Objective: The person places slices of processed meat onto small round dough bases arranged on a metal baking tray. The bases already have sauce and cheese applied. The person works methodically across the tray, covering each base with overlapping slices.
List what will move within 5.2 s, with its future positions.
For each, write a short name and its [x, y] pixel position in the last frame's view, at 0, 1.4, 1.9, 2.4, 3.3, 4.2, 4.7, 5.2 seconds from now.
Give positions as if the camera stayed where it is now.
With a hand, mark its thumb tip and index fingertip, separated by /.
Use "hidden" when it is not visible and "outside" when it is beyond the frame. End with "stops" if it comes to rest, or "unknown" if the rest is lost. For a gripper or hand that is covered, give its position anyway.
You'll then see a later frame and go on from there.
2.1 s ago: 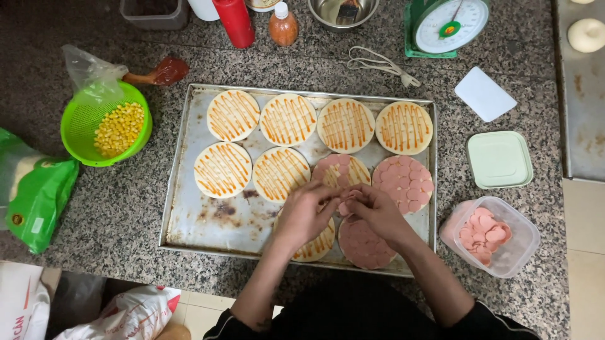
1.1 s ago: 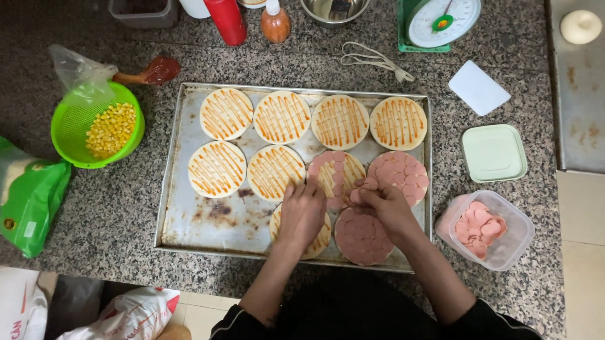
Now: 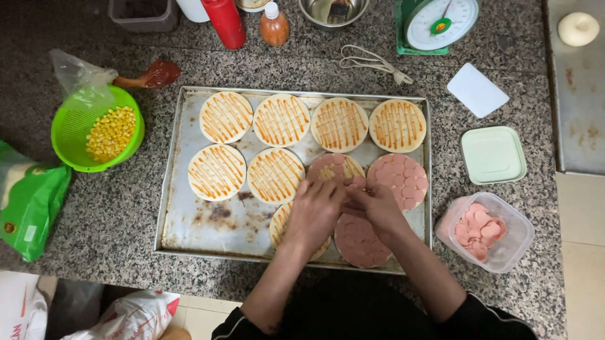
handful of pink meat slices: [354, 192] [356, 186] [360, 185] [363, 185] [358, 184] [368, 184] [367, 183] [352, 186]
left hand: [342, 198]/[343, 193] [350, 188]/[351, 180] [319, 178]/[318, 179] [328, 176]/[321, 177] [336, 185]/[337, 181] [322, 187]/[320, 191] [329, 188]/[323, 188] [347, 191]/[343, 182]
right hand: [344, 188]/[344, 187] [352, 179]/[350, 185] [354, 180]/[355, 184] [356, 180]/[360, 185] [355, 178]/[355, 184] [364, 180]/[368, 184] [363, 180]/[368, 184] [354, 177]/[355, 184]

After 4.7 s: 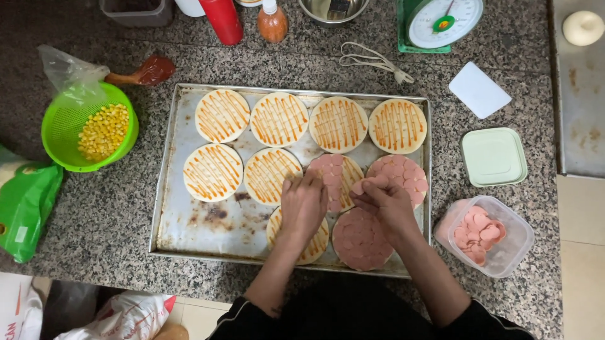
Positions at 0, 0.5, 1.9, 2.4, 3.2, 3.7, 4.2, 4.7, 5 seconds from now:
handful of pink meat slices: [367, 186] [352, 189] [344, 189] [354, 187] [351, 192] [359, 189] [349, 200] hidden hidden
left hand: [328, 190]/[322, 190] [346, 194]/[343, 185] [330, 191]/[325, 189] [320, 185]/[315, 184] [319, 193]/[317, 191] [326, 195]/[321, 195] [330, 201]/[326, 196] [348, 199]/[341, 202] [350, 168]/[346, 172]
right hand: [363, 182]/[367, 187] [354, 180]/[354, 187] [346, 181]/[344, 188] [354, 182]/[352, 186] [353, 185]/[346, 187] [362, 187]/[355, 185] [348, 202]/[342, 203] [370, 205]/[363, 209] [386, 194]/[377, 196]

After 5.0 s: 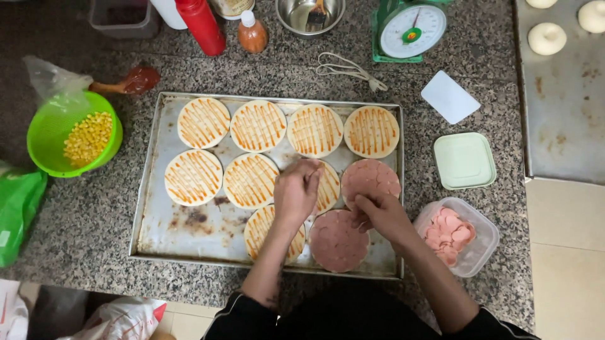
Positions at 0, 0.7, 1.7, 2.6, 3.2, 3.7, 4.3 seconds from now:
handful of pink meat slices: hidden hidden hidden [426, 234] [451, 228] [361, 204] [360, 193]
left hand: [322, 172]/[320, 176] [321, 165]/[316, 167] [437, 252]/[427, 221] [432, 247]/[426, 226] [424, 223]/[423, 208] [360, 204]/[357, 195] [325, 184]/[323, 184]
right hand: [357, 198]/[351, 199] [361, 191]/[353, 193] [417, 239]/[420, 220] [425, 235]/[421, 218] [463, 211]/[441, 207] [361, 193]/[352, 192] [364, 185]/[355, 180]

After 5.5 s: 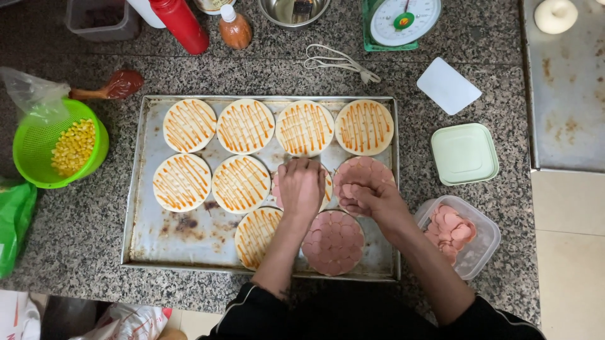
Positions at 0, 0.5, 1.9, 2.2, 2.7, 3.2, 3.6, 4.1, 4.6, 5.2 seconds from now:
handful of pink meat slices: [351, 194] [346, 199] [348, 194] [344, 199] [354, 196] [354, 196] [345, 203] [362, 206] [360, 212] [339, 204]
left hand: [323, 173]/[317, 173] [341, 197]/[341, 187] [330, 183]/[327, 180] [342, 202]/[339, 198] [322, 199]/[319, 200] [325, 193]/[319, 190] [339, 203]/[334, 203] [323, 204]/[319, 204] [349, 214]/[349, 200] [334, 203]/[334, 204]
right hand: [352, 187]/[346, 178] [347, 190]/[342, 188] [351, 190]/[348, 184] [345, 191]/[343, 188] [360, 190]/[353, 186] [359, 189]/[354, 185] [346, 195]/[341, 190] [363, 189]/[352, 200] [361, 182]/[341, 195] [343, 198]/[337, 200]

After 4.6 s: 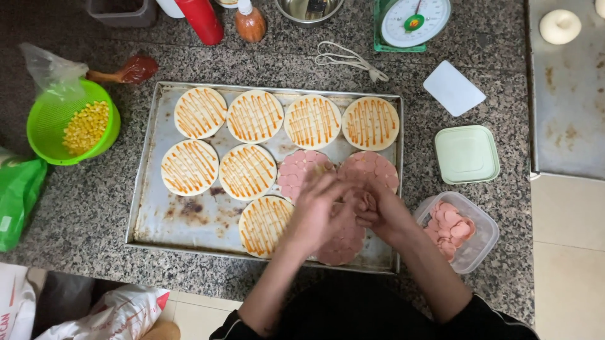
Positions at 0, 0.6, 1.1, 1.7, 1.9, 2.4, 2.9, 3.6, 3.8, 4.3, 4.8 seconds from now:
handful of pink meat slices: [363, 201] [344, 193] [346, 192] [349, 191] [346, 193] [344, 197] [352, 189] [345, 189] [342, 191] [364, 194] [349, 188]
left hand: [354, 200]/[355, 186] [338, 191]/[339, 193] [319, 187]/[317, 189] [315, 199]/[310, 198] [318, 195]/[312, 194] [339, 198]/[336, 198] [320, 168]/[319, 170] [338, 180]/[335, 179] [326, 182]/[327, 180] [319, 179]/[318, 176] [322, 170]/[318, 164]
right hand: [366, 172]/[345, 185] [348, 186]/[341, 190] [350, 186]/[345, 187] [354, 185]/[354, 183] [350, 184]/[349, 185] [341, 188]/[344, 189] [351, 177]/[351, 180] [345, 183]/[344, 183] [343, 183]/[336, 184] [364, 182]/[353, 185] [351, 183]/[343, 177]

